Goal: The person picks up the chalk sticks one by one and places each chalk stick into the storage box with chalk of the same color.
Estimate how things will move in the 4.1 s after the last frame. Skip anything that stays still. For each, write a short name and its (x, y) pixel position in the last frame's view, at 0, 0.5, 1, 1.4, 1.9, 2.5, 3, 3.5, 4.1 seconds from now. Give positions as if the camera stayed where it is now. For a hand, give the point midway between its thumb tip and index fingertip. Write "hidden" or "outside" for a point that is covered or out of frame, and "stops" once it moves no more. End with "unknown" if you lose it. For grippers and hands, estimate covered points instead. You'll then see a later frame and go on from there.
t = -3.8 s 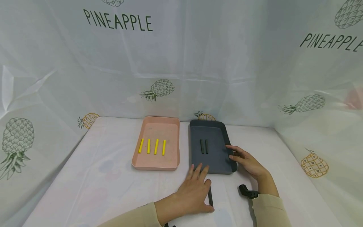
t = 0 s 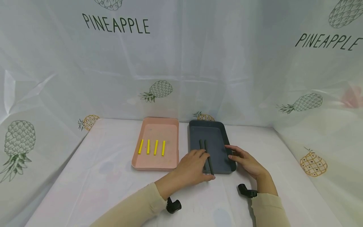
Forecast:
black chalk stick: (211, 166) (210, 161) (210, 156) (211, 153) (211, 151) (211, 149) (210, 147) stops

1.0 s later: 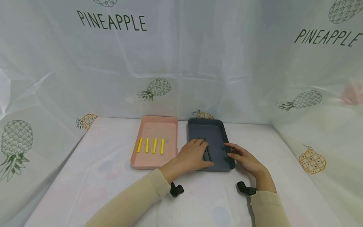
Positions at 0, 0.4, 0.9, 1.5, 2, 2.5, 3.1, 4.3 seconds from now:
black chalk stick: (209, 154) (209, 151) (210, 149) (209, 147) (209, 145) stops

